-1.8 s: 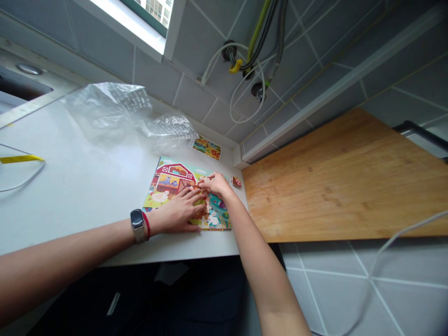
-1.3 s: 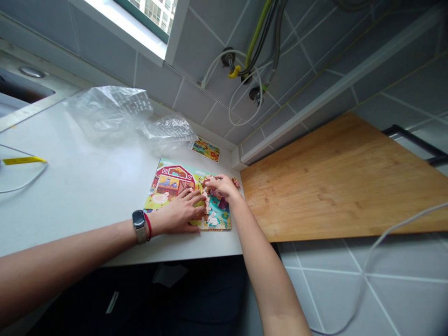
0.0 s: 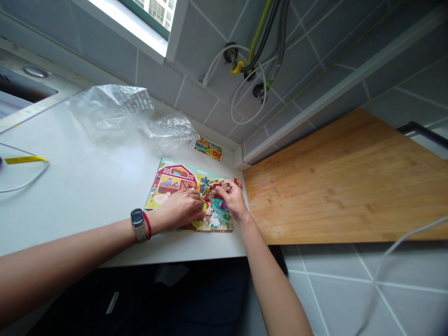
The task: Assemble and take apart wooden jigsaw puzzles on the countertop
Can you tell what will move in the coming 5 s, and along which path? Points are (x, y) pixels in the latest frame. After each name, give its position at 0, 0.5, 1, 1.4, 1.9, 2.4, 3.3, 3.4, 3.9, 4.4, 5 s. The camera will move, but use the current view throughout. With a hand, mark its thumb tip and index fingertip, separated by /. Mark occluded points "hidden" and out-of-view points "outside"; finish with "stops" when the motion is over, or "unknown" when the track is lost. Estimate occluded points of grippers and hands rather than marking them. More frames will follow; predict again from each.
small stack of colorful puzzle pieces: (214, 188) (215, 188) (220, 184) (218, 185) (203, 182) (198, 190) (230, 181) (236, 181) stops
right hand: (215, 186)/(219, 182) (217, 185)/(221, 182) (224, 182)/(227, 181) (226, 183)/(228, 180) (213, 179)/(205, 175) (204, 192)/(201, 182) (233, 179)/(236, 172) (242, 179)/(241, 175) (242, 178)/(241, 174) (220, 188)/(224, 177) (230, 182)/(233, 172)

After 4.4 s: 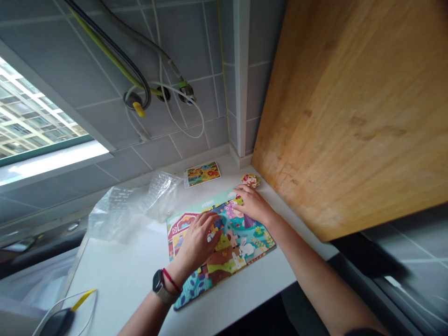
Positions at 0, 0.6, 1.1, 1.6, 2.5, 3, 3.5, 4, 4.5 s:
bunch of pale green puzzle pieces: (227, 197) (233, 194) (237, 203) (236, 204) (229, 199) (225, 201) (224, 202) (220, 204) (223, 199)
left hand: (219, 229)/(224, 218) (220, 203)/(221, 195) (218, 203)/(219, 197) (222, 206)/(220, 196) (209, 211)/(208, 199) (206, 209)/(208, 200) (200, 209)/(207, 200) (206, 204)/(210, 206) (205, 196)/(207, 195)
right hand: (235, 206)/(230, 192) (238, 194)/(232, 181) (240, 207)/(239, 196) (240, 207)/(240, 197) (227, 199)/(230, 191) (224, 201)/(227, 195) (224, 201)/(227, 196) (220, 205)/(225, 200) (223, 199)/(228, 194)

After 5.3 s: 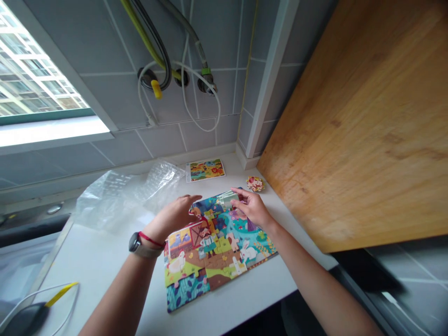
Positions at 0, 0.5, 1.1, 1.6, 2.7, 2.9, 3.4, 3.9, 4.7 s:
bunch of pale green puzzle pieces: (227, 200) (227, 201) (227, 201) (227, 203) (226, 204) (226, 204) (221, 210) stops
bunch of red barn roof puzzle pieces: hidden (193, 216) (190, 215) (177, 223) (176, 221) (175, 223) (171, 223) (169, 242) (176, 231)
left hand: (196, 215)/(202, 198) (185, 225)/(194, 204) (186, 214)/(191, 201) (179, 225)/(175, 224) (176, 223)/(174, 222) (178, 224)/(169, 224) (175, 224)/(168, 223) (169, 243)/(166, 238) (178, 228)/(176, 223)
right hand: (230, 201)/(228, 189) (229, 203)/(227, 193) (230, 203)/(228, 193) (230, 205)/(226, 193) (228, 207)/(224, 195) (227, 208)/(224, 196) (225, 216)/(224, 204) stops

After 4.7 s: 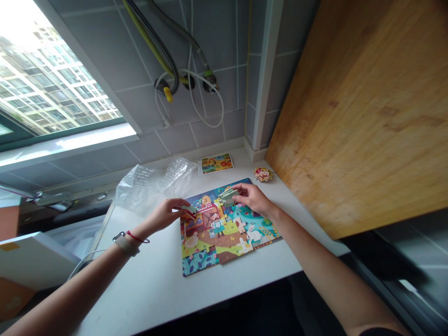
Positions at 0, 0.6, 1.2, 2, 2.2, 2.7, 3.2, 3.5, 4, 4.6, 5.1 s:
bunch of pale green puzzle pieces: (229, 195) (229, 195) (229, 196) (229, 195) (229, 195) (229, 194) (229, 195) (228, 194) (228, 195) (226, 196) (220, 202)
bunch of red barn roof puzzle pieces: (188, 213) (186, 215) (185, 215) (187, 230) (187, 228) (178, 224) (176, 216) (180, 213) (190, 227) (196, 217) (215, 203)
left hand: (190, 210)/(189, 208) (189, 223)/(188, 210) (187, 222)/(186, 211) (190, 240)/(188, 231) (188, 236)/(189, 226) (185, 230)/(185, 225) (187, 221)/(183, 217) (190, 220)/(187, 215) (192, 234)/(195, 223) (204, 225)/(198, 218) (222, 210)/(213, 195)
right hand: (230, 199)/(230, 190) (230, 199)/(229, 190) (230, 199)/(230, 190) (229, 199)/(230, 190) (230, 199)/(230, 190) (230, 199)/(230, 190) (230, 199)/(230, 190) (230, 199)/(231, 190) (230, 199)/(230, 190) (229, 200)/(228, 191) (223, 204)/(224, 198)

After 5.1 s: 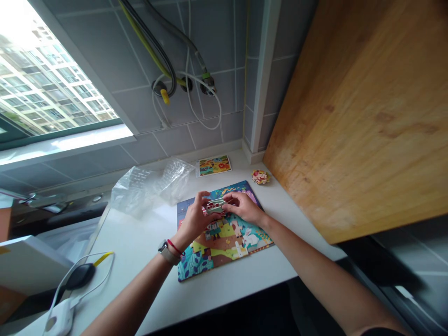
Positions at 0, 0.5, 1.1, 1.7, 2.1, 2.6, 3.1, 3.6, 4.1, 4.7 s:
bunch of pale green puzzle pieces: (217, 205) (222, 216) (260, 185) (265, 175) (259, 176) stops
bunch of red barn roof puzzle pieces: (212, 206) (221, 214) (259, 183) (264, 173) (258, 174) stops
barn door and farmer puzzle pieces: (209, 223) (209, 223) (209, 223) (209, 223) (209, 223) (209, 223) (208, 220) (203, 222) (199, 221) (191, 211)
left hand: (219, 214)/(210, 197) (211, 221)/(215, 201) (217, 212)/(213, 198) (216, 211)/(218, 207) (210, 210)/(213, 207) (192, 224)/(191, 204) (202, 237)/(200, 209) (197, 232)/(196, 210) (187, 223)/(191, 210) (180, 211)/(178, 204)
right hand: (220, 208)/(221, 201) (213, 223)/(215, 208) (244, 188)/(248, 179) (253, 172)/(252, 166) (248, 187)/(245, 180) (240, 260)/(233, 231) (236, 262)/(226, 229) (232, 258)/(219, 226) (216, 240)/(211, 216) (189, 201)/(195, 192)

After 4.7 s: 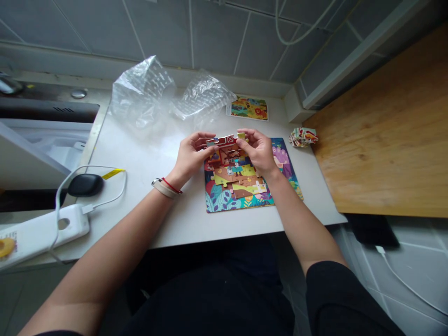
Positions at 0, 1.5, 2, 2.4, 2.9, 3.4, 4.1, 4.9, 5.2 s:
barn door and farmer puzzle pieces: (225, 151) (227, 151) (228, 151) (251, 160) (247, 159) (219, 136) (218, 139) (217, 146) (217, 144)
left hand: (219, 148)/(213, 138) (229, 154)/(228, 138) (226, 150)/(228, 139) (241, 179)/(257, 154) (238, 175)/(250, 152) (214, 140)/(216, 132) (210, 133)/(212, 133) (220, 141)/(219, 141) (220, 140)/(217, 142)
right hand: (236, 139)/(235, 131) (228, 151)/(231, 145) (243, 136)/(244, 141) (268, 126)/(263, 138) (262, 132)/(255, 140) (226, 147)/(229, 146) (236, 142)/(237, 145) (220, 164)/(226, 158) (223, 194)/(221, 177)

